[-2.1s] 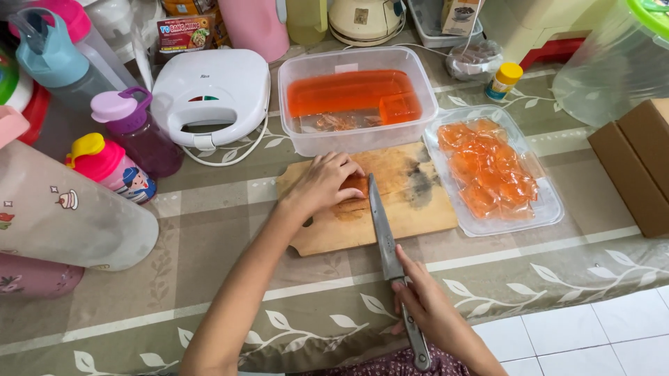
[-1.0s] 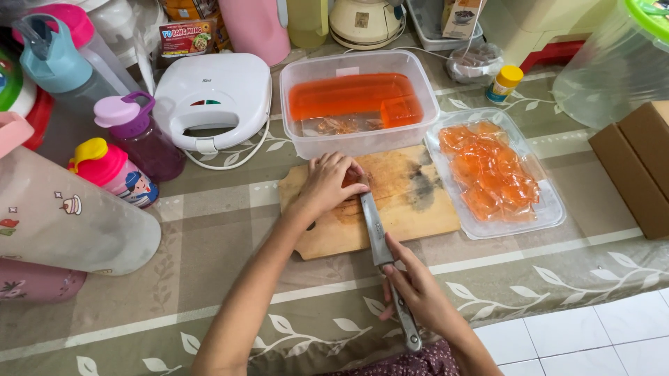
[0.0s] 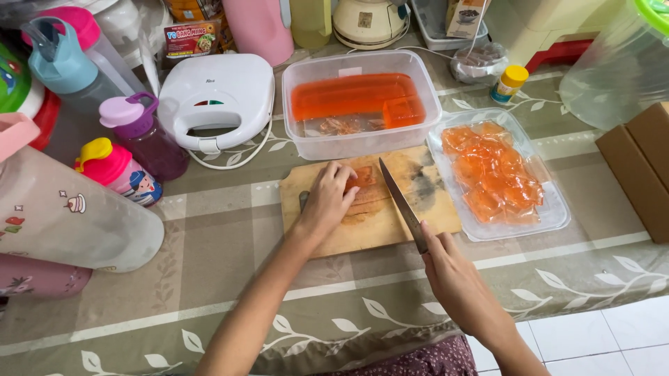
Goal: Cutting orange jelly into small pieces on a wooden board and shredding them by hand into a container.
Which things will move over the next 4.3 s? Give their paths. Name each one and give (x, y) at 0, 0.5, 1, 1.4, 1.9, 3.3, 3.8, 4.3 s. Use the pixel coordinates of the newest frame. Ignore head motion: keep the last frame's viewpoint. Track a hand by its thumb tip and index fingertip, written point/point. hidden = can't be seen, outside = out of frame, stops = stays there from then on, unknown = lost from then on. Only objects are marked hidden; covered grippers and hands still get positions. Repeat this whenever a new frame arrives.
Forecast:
steel kitchen knife: (420, 242) (401, 229) (401, 223) (404, 223) (407, 222) (400, 224) stops
left hand: (356, 189)/(354, 180) (354, 192)/(350, 178) (353, 178)/(354, 168) (358, 177)/(349, 180) (350, 177)/(353, 172) (349, 191)/(340, 182) (349, 193)/(353, 172) (359, 193)/(348, 161)
right hand: (424, 257)/(418, 225) (431, 266)/(407, 221) (437, 266)/(406, 221) (437, 262)/(411, 219) (440, 262)/(412, 218) (433, 266)/(408, 221) stops

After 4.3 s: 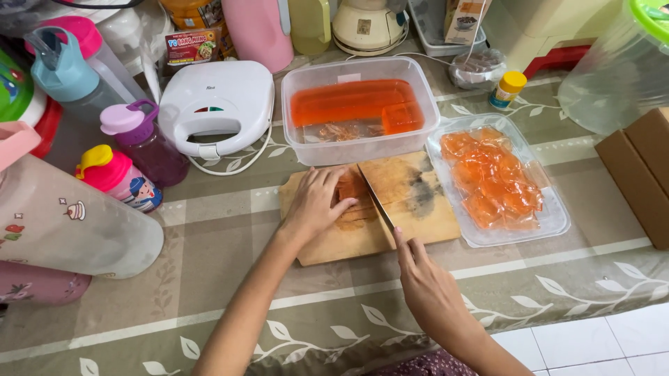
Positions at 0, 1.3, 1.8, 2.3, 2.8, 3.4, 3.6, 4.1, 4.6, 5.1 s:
steel kitchen knife: (394, 231) (397, 230) (398, 231) (403, 233) (395, 237) (389, 233) (394, 241) (385, 237) (387, 240) (379, 235)
left hand: (357, 200)/(347, 168) (340, 197)/(334, 177) (336, 188)/(340, 181) (355, 197)/(355, 176) (357, 194)/(357, 181) (355, 195)/(355, 178) (353, 197)/(353, 178) (352, 196)/(353, 181) (346, 198)/(346, 179) (346, 198)/(346, 183)
right hand: (431, 278)/(401, 228) (432, 270)/(404, 226) (433, 271)/(404, 227) (432, 272)/(408, 229) (431, 282)/(401, 234) (425, 281)/(396, 231) (430, 287)/(402, 239) (425, 287)/(392, 234) (421, 287)/(393, 237) (413, 282)/(384, 233)

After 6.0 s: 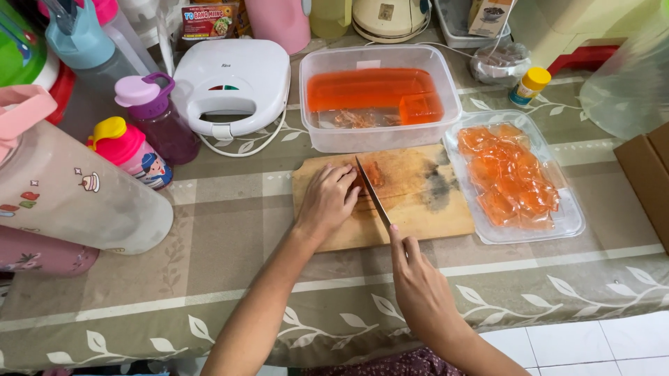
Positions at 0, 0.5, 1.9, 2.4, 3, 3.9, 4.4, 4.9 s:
steel kitchen knife: (390, 228) (392, 232) (390, 233) (384, 232) (385, 232) (407, 218) (402, 216) (399, 217)
left hand: (357, 189)/(356, 171) (357, 191)/(351, 168) (346, 180)/(346, 174) (347, 181)/(346, 173) (346, 179)/(345, 175) (360, 186)/(349, 158) (361, 202)/(357, 162) (363, 202)/(346, 166)
right hand: (426, 281)/(397, 227) (426, 282)/(399, 230) (420, 279)/(397, 228) (417, 278)/(391, 227) (419, 282)/(391, 232) (432, 226)/(408, 222) (426, 226)/(407, 223) (381, 190)/(374, 158)

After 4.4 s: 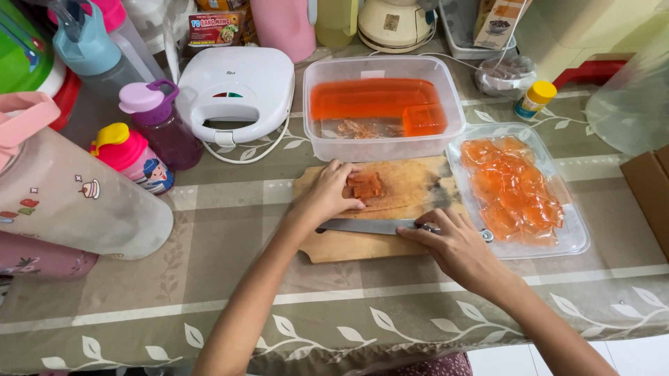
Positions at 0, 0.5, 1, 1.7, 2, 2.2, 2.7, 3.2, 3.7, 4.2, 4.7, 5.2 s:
orange jelly piece: (365, 185) (368, 185) (369, 186) (373, 177) (373, 139) (372, 107) (370, 102) (367, 125) stops
left hand: (361, 212)/(359, 172) (363, 212)/(348, 175) (365, 210)/(352, 175) (375, 197)/(369, 170) (380, 152)/(377, 133) (378, 115)/(375, 100) (371, 101)/(371, 94) (369, 111)/(376, 100) (376, 165)/(378, 157) (354, 176)/(359, 163) (352, 179)/(360, 167) (349, 178)/(361, 165)
right hand: (426, 239)/(407, 235) (382, 200)/(376, 168) (370, 212)/(368, 186) (374, 183)/(371, 172) (380, 144)/(377, 132) (378, 106)/(377, 102) (377, 96)/(380, 87) (378, 101)/(380, 100) (388, 171)/(380, 164) (385, 175)/(380, 164) (387, 176)/(379, 169) (382, 173)/(372, 165)

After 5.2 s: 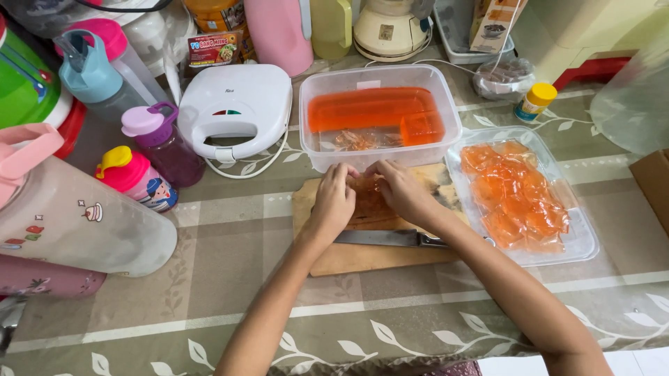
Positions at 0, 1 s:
left hand: (345, 190)/(356, 177) (374, 189)/(374, 177)

